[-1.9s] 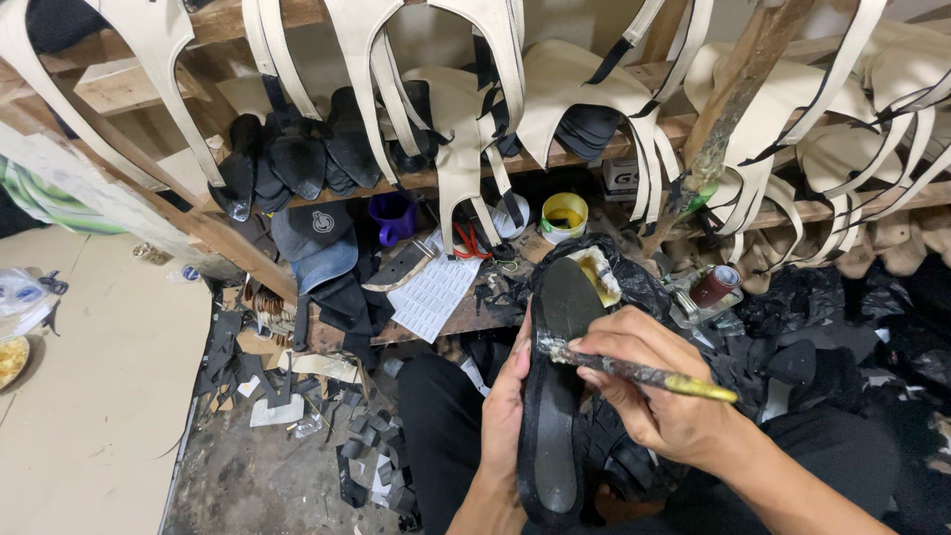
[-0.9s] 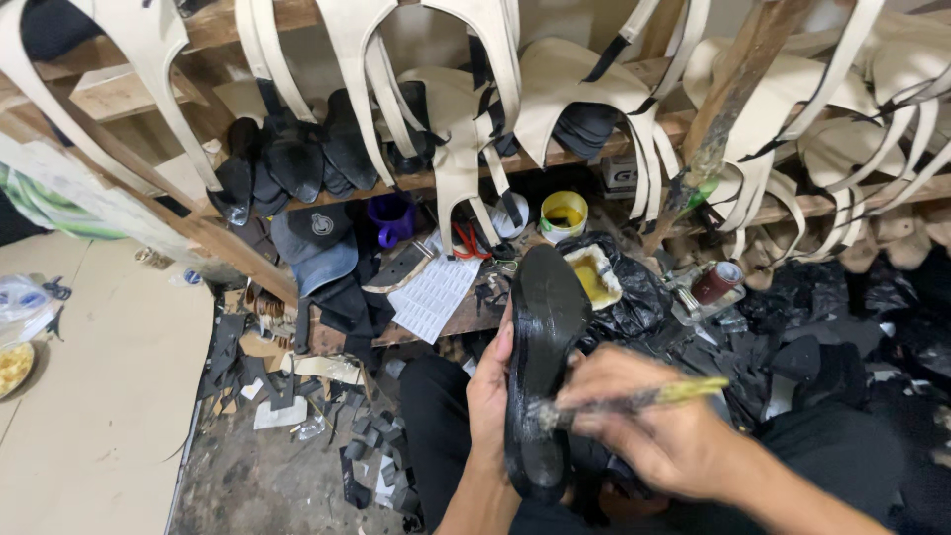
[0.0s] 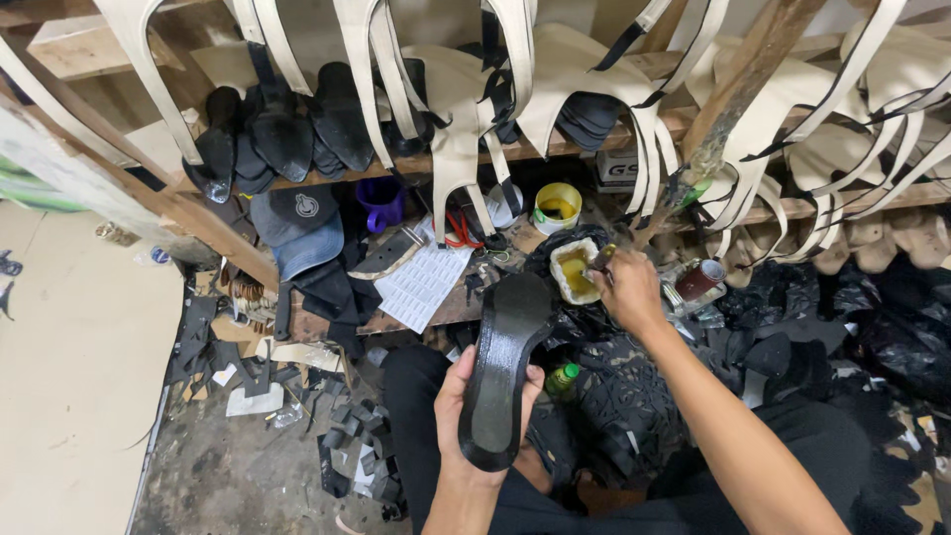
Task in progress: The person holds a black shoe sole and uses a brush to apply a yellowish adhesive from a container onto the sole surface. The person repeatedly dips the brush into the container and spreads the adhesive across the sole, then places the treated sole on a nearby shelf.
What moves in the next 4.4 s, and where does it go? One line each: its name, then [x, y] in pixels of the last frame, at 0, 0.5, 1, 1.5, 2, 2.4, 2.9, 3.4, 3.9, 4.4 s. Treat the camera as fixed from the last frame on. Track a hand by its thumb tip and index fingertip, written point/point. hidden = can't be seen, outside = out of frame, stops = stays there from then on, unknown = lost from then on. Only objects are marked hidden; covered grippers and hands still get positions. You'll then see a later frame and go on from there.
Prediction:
black shoe sole: [501, 369] [508, 355] [544, 326] [556, 321] [566, 326] [560, 318] [559, 312] [569, 315] [564, 312] [586, 326]
glue brush with yellow-tipped handle: [600, 263] [615, 260] [669, 338] [641, 370] [661, 336] [642, 363] [645, 390] [660, 352] [649, 396] [652, 417]
left hand: [467, 351]/[485, 344] [476, 343]/[496, 321] [514, 314]/[538, 271] [522, 316]/[549, 261] [535, 318]/[566, 266] [524, 312]/[555, 259] [523, 308]/[554, 253] [535, 306]/[571, 251] [530, 302]/[562, 250] [553, 306]/[592, 288]
right hand: [579, 269]/[598, 266] [598, 277]/[616, 271] [603, 342]/[603, 316] [593, 354]/[594, 329] [606, 329]/[606, 301] [586, 374]/[583, 347] [592, 394]/[581, 364] [601, 355]/[600, 326] [587, 406]/[581, 377] [595, 426]/[581, 399]

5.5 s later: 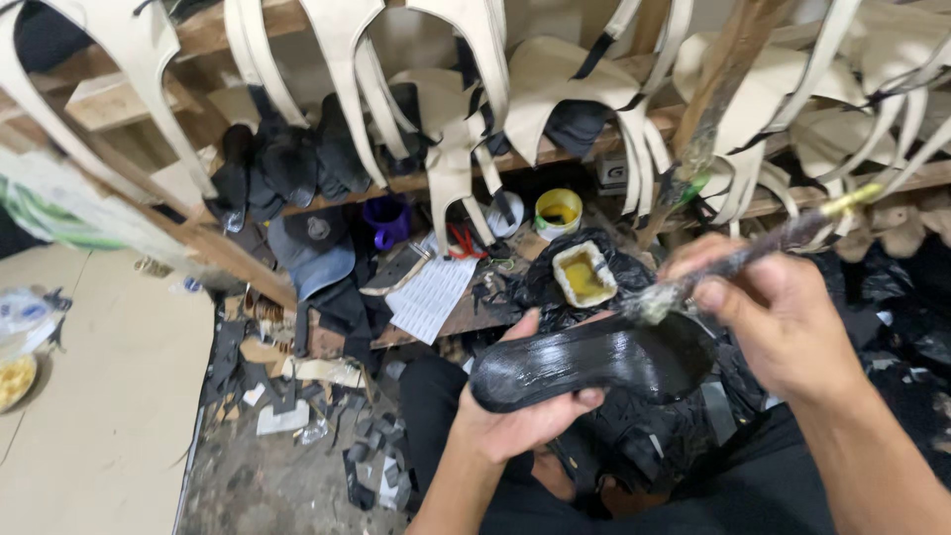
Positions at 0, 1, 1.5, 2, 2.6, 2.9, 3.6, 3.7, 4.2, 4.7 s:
black shoe sole: [591, 361] [579, 385] [566, 399] [585, 385] [595, 383] [596, 383] [568, 371] [562, 369] [573, 366] [553, 353]
glue brush with yellow-tipped handle: [750, 253] [624, 314] [643, 306] [707, 315] [695, 329] [680, 337] [632, 368] [626, 376] [653, 346] [639, 372]
left hand: [534, 313]/[607, 317] [562, 353]/[577, 323] [541, 359]/[571, 336] [562, 356]/[585, 315] [573, 361]/[585, 316] [573, 360]/[582, 316] [543, 339]/[559, 298] [535, 334]/[554, 293] [545, 336]/[560, 296] [528, 324]/[550, 284]
right hand: [689, 295]/[669, 284] [608, 312]/[590, 313] [628, 304]/[608, 306] [643, 314]/[642, 291] [637, 305]/[651, 281] [625, 308]/[638, 287] [589, 348]/[598, 325] [589, 359]/[594, 334] [606, 328]/[607, 307] [599, 376]/[590, 353]

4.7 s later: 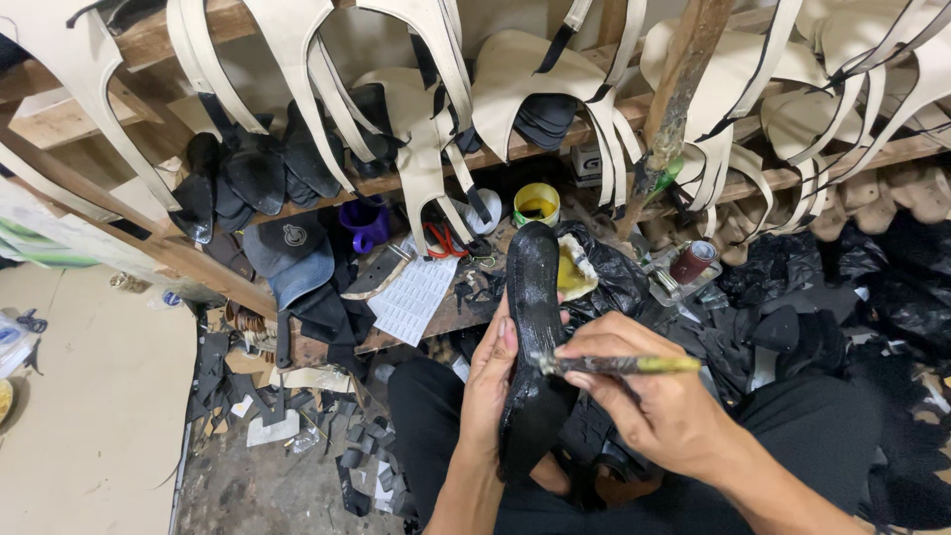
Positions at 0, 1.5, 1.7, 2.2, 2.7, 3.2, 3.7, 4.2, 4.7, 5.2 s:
black shoe sole: [535, 349] [525, 332] [523, 329] [527, 328] [525, 331] [529, 330] stops
glue brush with yellow-tipped handle: [618, 364] [632, 378] [605, 420] [603, 433] [626, 324] [653, 332] [648, 397] [713, 361] [709, 381] [658, 327]
left hand: [508, 321]/[529, 279] [487, 305]/[505, 261] [483, 300]/[504, 259] [486, 296]/[505, 255] [485, 299]/[504, 259] [489, 304]/[499, 261] [488, 302]/[504, 258] [502, 308]/[506, 261] [503, 309]/[514, 266] [497, 302]/[521, 258]
right hand: [579, 370]/[569, 348] [568, 378]/[563, 351] [556, 398]/[552, 369] [552, 404]/[545, 375] [571, 363]/[565, 348] [588, 351]/[578, 332] [574, 387]/[569, 365] [638, 357]/[626, 318] [646, 373]/[631, 322] [597, 336]/[590, 311]

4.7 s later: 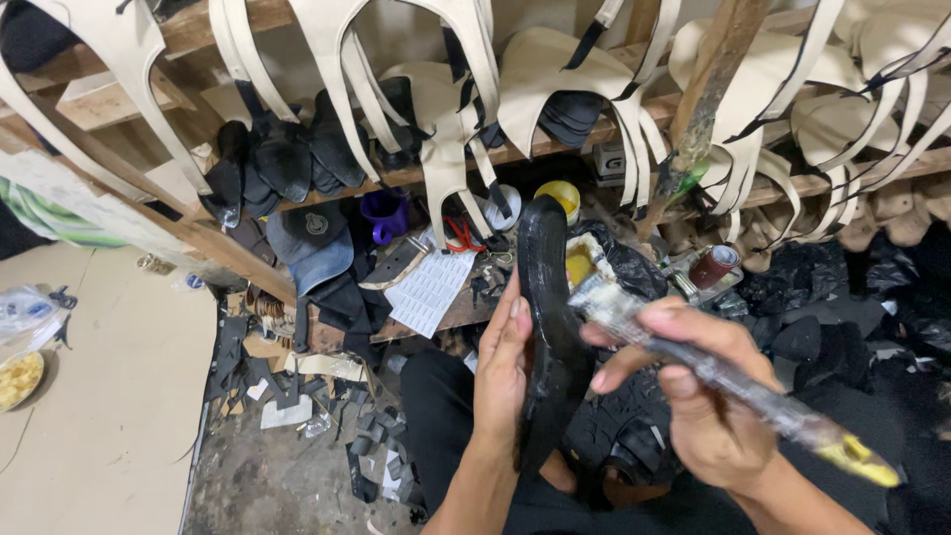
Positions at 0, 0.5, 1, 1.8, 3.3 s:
black shoe sole: [551, 334] [550, 328] [523, 320] [518, 310] [546, 348]
glue brush with yellow-tipped handle: [728, 383] [677, 328] [586, 440] [723, 377] [690, 278]
left hand: [520, 304]/[532, 262] [515, 297]/[540, 255] [492, 288]/[507, 257] [482, 284]/[517, 251] [520, 304]/[571, 317]
right hand: [664, 373]/[650, 321] [614, 335]/[608, 309] [547, 429]/[540, 402] [618, 380]/[613, 353] [682, 271]/[664, 243]

